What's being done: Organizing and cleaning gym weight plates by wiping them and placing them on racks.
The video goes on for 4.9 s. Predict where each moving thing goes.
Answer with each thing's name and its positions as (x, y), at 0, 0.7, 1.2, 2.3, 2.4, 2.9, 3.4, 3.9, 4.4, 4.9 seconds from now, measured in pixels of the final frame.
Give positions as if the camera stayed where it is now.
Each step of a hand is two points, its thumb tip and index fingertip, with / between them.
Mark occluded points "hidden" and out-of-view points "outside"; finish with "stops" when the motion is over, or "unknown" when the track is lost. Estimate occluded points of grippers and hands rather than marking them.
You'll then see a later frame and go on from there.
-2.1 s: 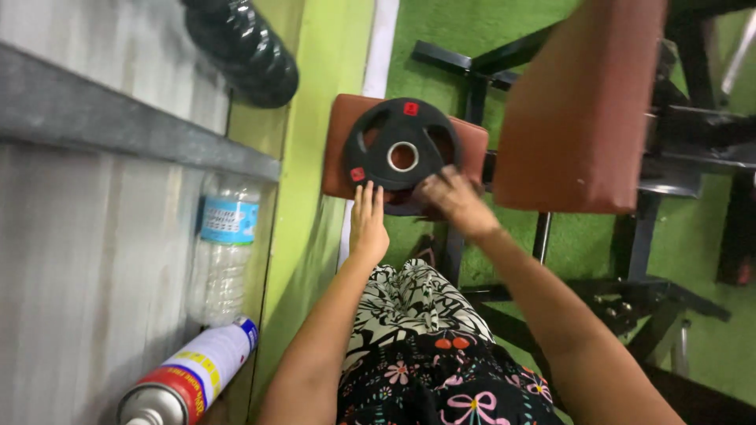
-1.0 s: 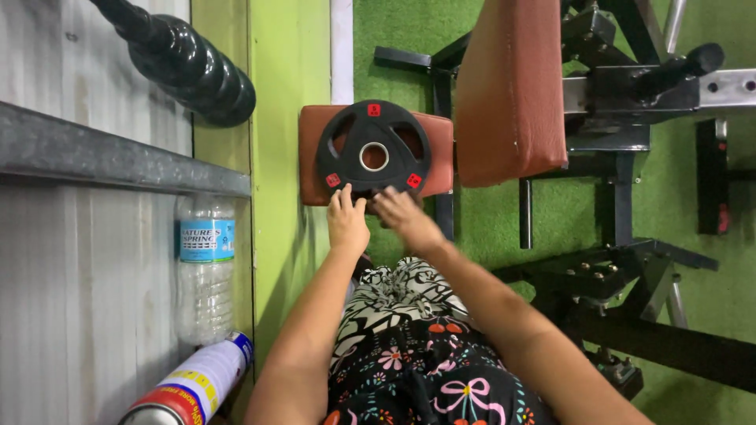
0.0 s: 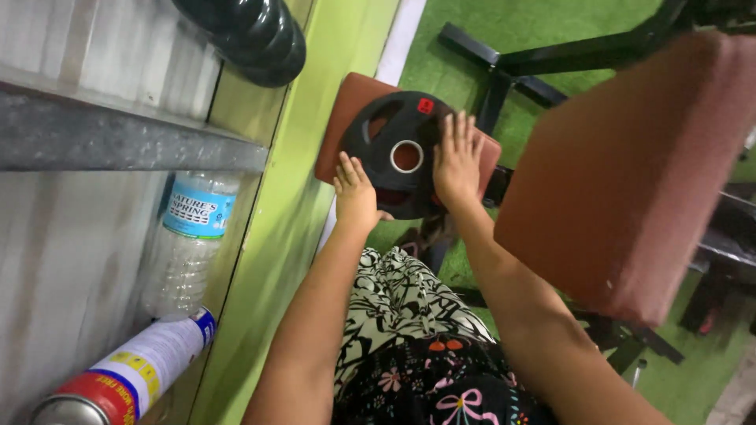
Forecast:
dark brown cloth: (446, 177) (408, 148) (405, 191) (695, 324) outside (602, 311) (589, 306) (695, 221) stops
left hand: (391, 219)/(351, 158) (392, 220)/(353, 156) (392, 217)/(354, 157) (650, 412)/(657, 372) outside outside outside (527, 128)/(549, 108) (376, 202)/(379, 192) (357, 210)/(362, 205)
right hand: (437, 146)/(449, 114) (412, 139)/(406, 110) (426, 208)/(408, 187) (709, 373)/(741, 415) outside (672, 225)/(676, 209) (664, 238)/(671, 226) (610, 313)/(632, 323) (401, 247)/(394, 222) (387, 206)/(387, 199)

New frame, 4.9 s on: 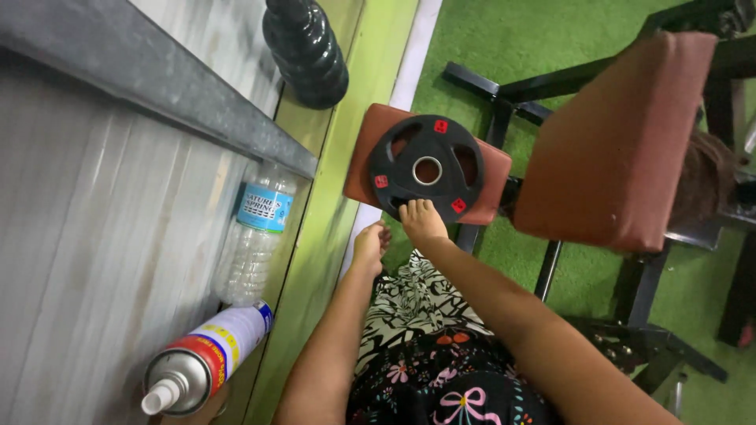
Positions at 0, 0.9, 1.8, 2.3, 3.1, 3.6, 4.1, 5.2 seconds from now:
black weight plate with red labels: (426, 169) (421, 159) (433, 175) (435, 194) stops
dark brown cloth: (703, 177) (703, 177) (703, 177) (703, 177) (703, 177) (703, 177) (661, 186) (475, 264)
black ribbed spray bottle: (305, 50) (305, 50) (305, 50) (305, 50) (425, 225) (529, 289) (578, 288) (416, 272)
left hand: (380, 224)/(384, 219) (373, 188)/(401, 182) (427, 215)/(422, 225) (385, 187)/(376, 169) (454, 292)/(412, 217) (601, 349)/(635, 276) (640, 334)/(657, 265) (449, 268)/(444, 244)
right hand: (410, 217)/(410, 210) (468, 168)/(459, 170) (446, 211)/(464, 185) (333, 137)/(354, 75) (418, 273)/(448, 236) (646, 331)/(633, 330) (666, 253)/(679, 240) (500, 263)/(492, 244)

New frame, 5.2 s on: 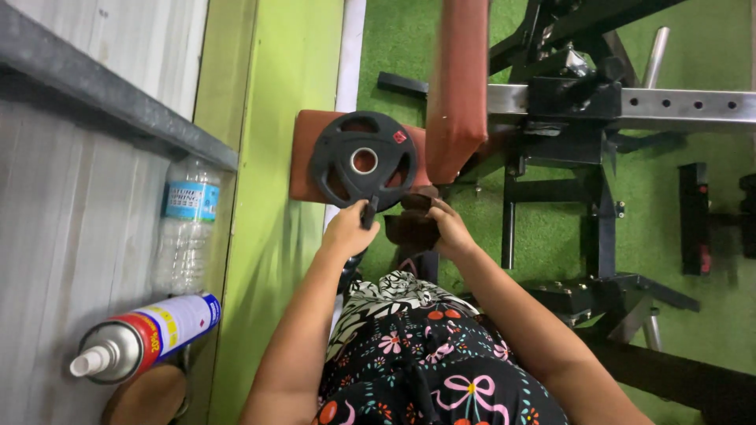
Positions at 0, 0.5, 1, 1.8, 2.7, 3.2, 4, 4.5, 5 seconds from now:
dark brown cloth: (413, 224) (410, 229) (401, 227) (395, 219) (294, 184) (284, 129) (356, 170) (395, 163) (370, 162)
black ribbed spray bottle: (358, 242) (351, 245) (346, 256) (341, 226) (220, 80) (190, 78) stops
left hand: (377, 223)/(368, 204) (365, 225)/(356, 207) (357, 237)/(348, 228) (345, 191)/(327, 171) (206, 51)/(116, 25) (263, 91)/(171, 82) (345, 188)/(330, 162) (349, 185)/(335, 156) (350, 196)/(333, 155)
right hand: (427, 211)/(417, 198) (420, 222)/(413, 206) (410, 213)/(402, 201) (401, 202)/(391, 186) (239, 146)/(241, 95) (295, 131)/(296, 121) (350, 207)/(356, 172) (395, 126)/(411, 103) (358, 183)/(371, 154)

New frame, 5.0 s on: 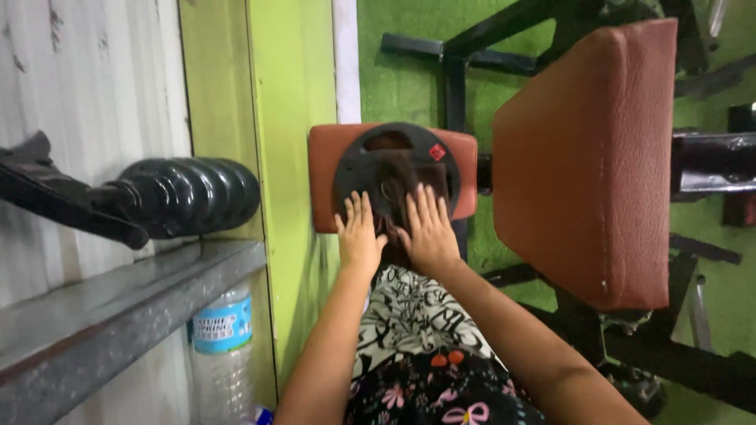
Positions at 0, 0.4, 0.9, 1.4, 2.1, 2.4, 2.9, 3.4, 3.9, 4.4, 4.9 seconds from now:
dark brown cloth: (408, 195) (407, 167) (388, 225) (366, 205) (384, 208) (341, 194) (445, 220) (445, 221) (438, 208) (422, 206) (414, 151)
left hand: (387, 238)/(363, 193) (387, 237)/(355, 193) (385, 248)/(340, 200) (381, 253)/(334, 206) (384, 262)/(337, 231) (375, 271)/(366, 266) (383, 260)/(378, 234) (398, 257)/(386, 217) (395, 267)/(384, 221) (391, 245)/(381, 213) (385, 236)/(378, 210)
right hand: (398, 231)/(413, 194) (391, 175)/(395, 143) (396, 265)/(386, 235) (343, 184)/(336, 151) (381, 205)/(373, 173) (357, 228)/(344, 203) (471, 249)/(446, 227) (457, 243)/(440, 220) (450, 250)/(434, 226) (404, 252)/(408, 218) (389, 182)/(394, 142)

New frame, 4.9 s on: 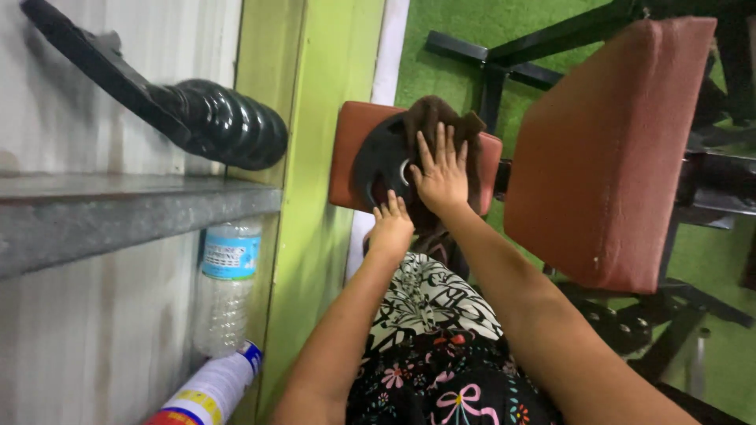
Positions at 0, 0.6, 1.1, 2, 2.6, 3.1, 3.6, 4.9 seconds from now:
dark brown cloth: (439, 142) (432, 159) (450, 183) outside (632, 193) (626, 199) (626, 195) (710, 169)
left hand: (398, 221)/(396, 196) (402, 227)/(397, 192) (433, 230)/(435, 205) outside outside outside outside (400, 238)/(407, 220)
right hand: (411, 168)/(421, 131) (413, 185)/(405, 166) (455, 230)/(450, 218) outside (751, 155)/(734, 151) outside outside (451, 223)/(449, 197)

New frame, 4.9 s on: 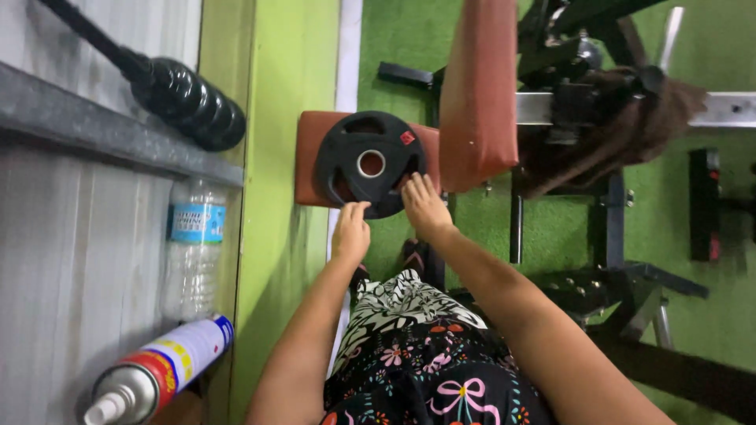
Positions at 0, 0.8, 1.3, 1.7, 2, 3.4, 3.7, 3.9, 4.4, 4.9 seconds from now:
black weight plate with red labels: (371, 164) (371, 164) (367, 158) (379, 176) (390, 187) (511, 332) (511, 350) (511, 356) (517, 350) (518, 340)
left hand: (364, 223)/(368, 205) (337, 195)/(337, 189) (339, 193)/(339, 191) (345, 209)/(346, 204) (351, 229)/(354, 219) (471, 308)/(479, 300) (478, 323)/(483, 318) (478, 327)/(487, 323) (489, 319)/(496, 317) (491, 315)/(496, 310)
right hand: (411, 208)/(406, 185) (393, 183)/(390, 171) (394, 194)/(396, 191) (406, 224)/(403, 211) (413, 244)/(408, 229) (482, 360)/(488, 351) (481, 373)/(488, 366) (481, 376)/(486, 368) (489, 368)/(500, 361) (495, 357)/(508, 348)

